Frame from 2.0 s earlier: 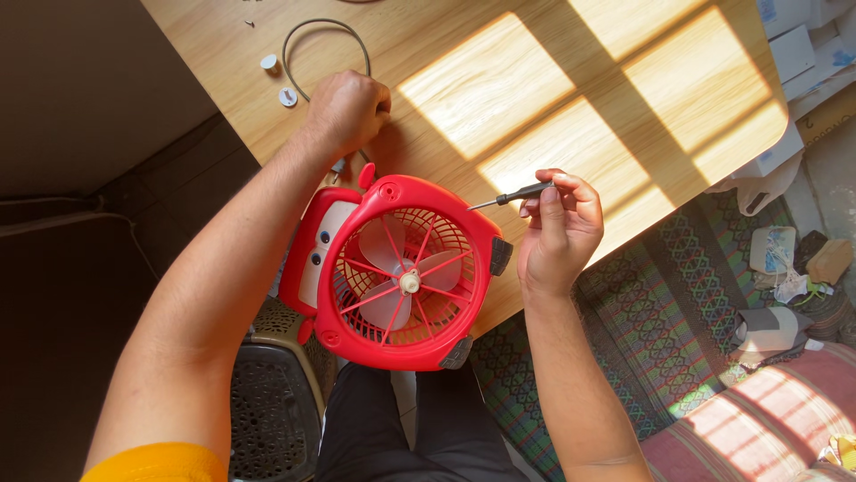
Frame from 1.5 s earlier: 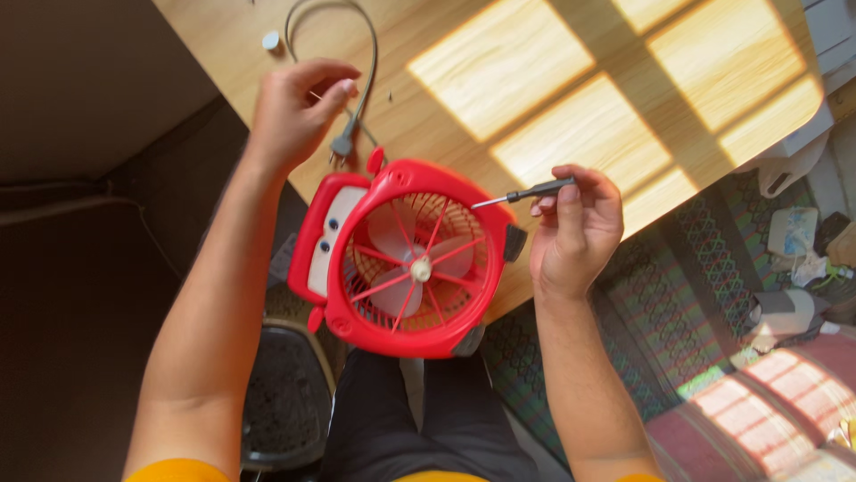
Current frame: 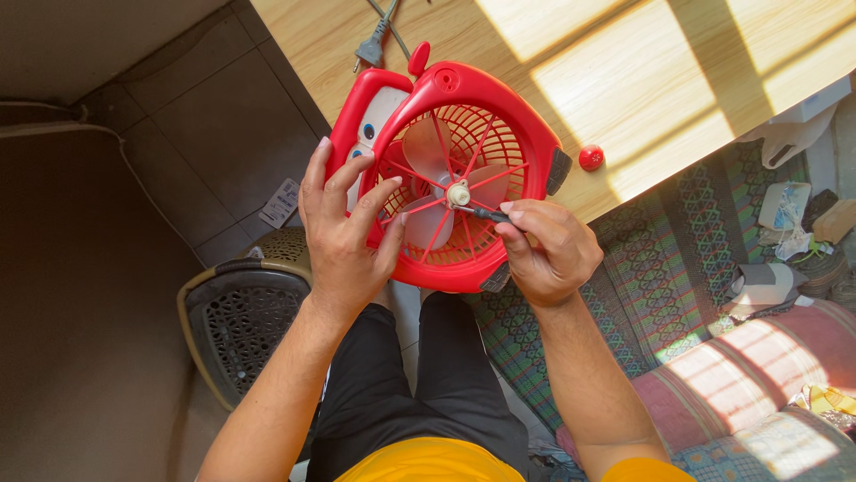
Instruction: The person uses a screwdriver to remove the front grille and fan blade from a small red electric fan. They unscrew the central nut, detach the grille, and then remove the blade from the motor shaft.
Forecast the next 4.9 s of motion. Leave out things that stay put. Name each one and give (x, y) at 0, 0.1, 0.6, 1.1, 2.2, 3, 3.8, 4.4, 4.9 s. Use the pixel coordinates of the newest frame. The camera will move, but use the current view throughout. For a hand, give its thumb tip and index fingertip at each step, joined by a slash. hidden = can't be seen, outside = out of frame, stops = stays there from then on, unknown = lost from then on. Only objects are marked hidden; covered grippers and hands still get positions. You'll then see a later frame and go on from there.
black-handled screwdriver: (487, 214) (485, 214) (465, 222) (458, 215) (458, 227) (467, 226) (463, 230) (466, 228) (448, 228)
red car-shaped electric fan: (448, 182) (446, 181) (436, 178) (428, 179) (431, 184) stops
left hand: (401, 214)/(397, 183) (401, 213)/(397, 183) (376, 210)/(306, 155) (375, 204)/(307, 148) (376, 202)/(312, 144) stops
right hand: (492, 220)/(517, 211) (486, 223)/(506, 212) (461, 232)/(481, 221) (468, 219)/(475, 211) (465, 247)/(476, 227) (479, 240)/(485, 218) (473, 243)/(486, 224) (459, 245)/(484, 222) (450, 241)/(456, 237)

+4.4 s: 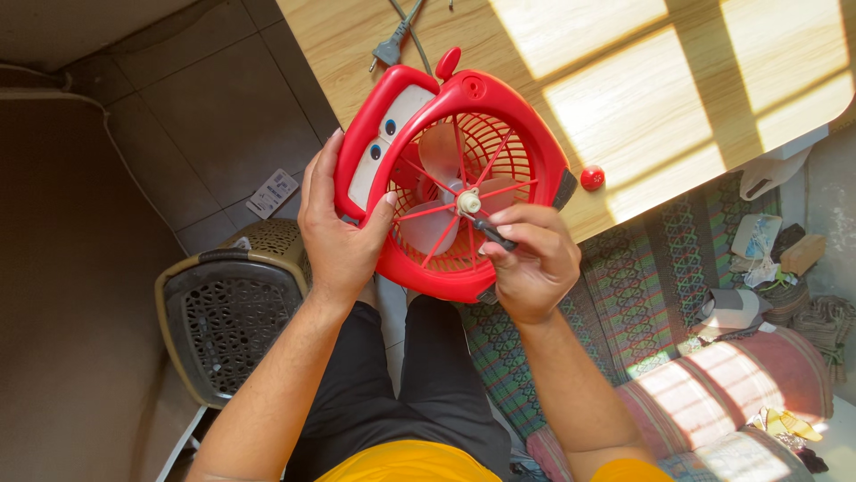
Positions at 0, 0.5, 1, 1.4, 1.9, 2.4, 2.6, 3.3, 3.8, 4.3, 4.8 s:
black-handled screwdriver: (490, 232) (471, 230) (479, 235) (481, 239) (493, 227) (489, 227) (488, 231) (494, 237) (470, 240) (483, 241) (487, 238)
right hand: (482, 248)/(508, 227) (472, 244)/(480, 240) (468, 259)/(489, 234) (483, 258)/(491, 240) (510, 239)/(526, 213) (519, 236)/(507, 227) (518, 256)/(499, 236) (507, 262)/(496, 232) (459, 271)/(455, 256) (487, 255)/(492, 233) (486, 262)/(501, 238)

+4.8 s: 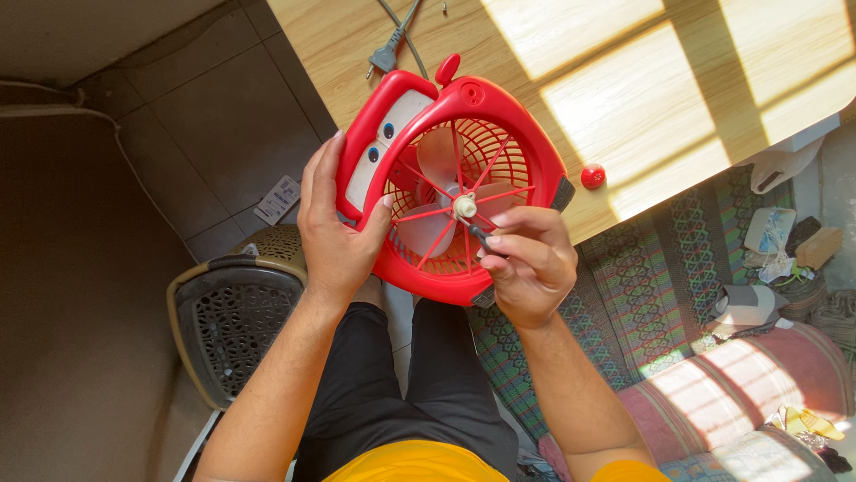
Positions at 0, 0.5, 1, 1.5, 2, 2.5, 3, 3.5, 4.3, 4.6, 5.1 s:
left hand: (389, 199)/(340, 134) (387, 198)/(340, 132) (387, 197)/(341, 129) (386, 196)/(340, 129) (392, 200)/(339, 126) (447, 233)/(450, 211) (451, 221)/(446, 215) stops
right hand: (481, 261)/(495, 236) (484, 245)/(482, 242) (494, 253)/(502, 232) (492, 254)/(498, 231) (477, 262)/(482, 242) (492, 253)/(487, 242) (468, 264)/(482, 243) (471, 246)/(487, 233) (470, 241)/(477, 238) (479, 231)/(487, 227) (496, 234)/(504, 235)

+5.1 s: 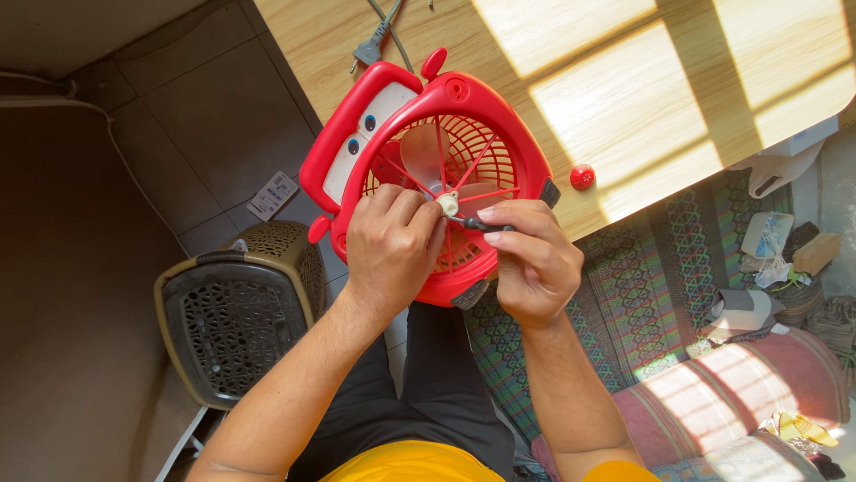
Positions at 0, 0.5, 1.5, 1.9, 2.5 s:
black-handled screwdriver: (479, 225) (504, 221) hidden hidden hidden
white plastic hub nut: (447, 204) (447, 204) (440, 204) (464, 199) (476, 217)
left hand: (442, 215)/(437, 211) (445, 215)/(436, 211) (409, 218)/(399, 211) (411, 221)/(401, 212) (402, 191)/(396, 183)
right hand: (488, 231)/(495, 232) (536, 220)/(541, 212) (435, 214)/(443, 197) (471, 204)/(479, 198) (487, 217)/(471, 195)

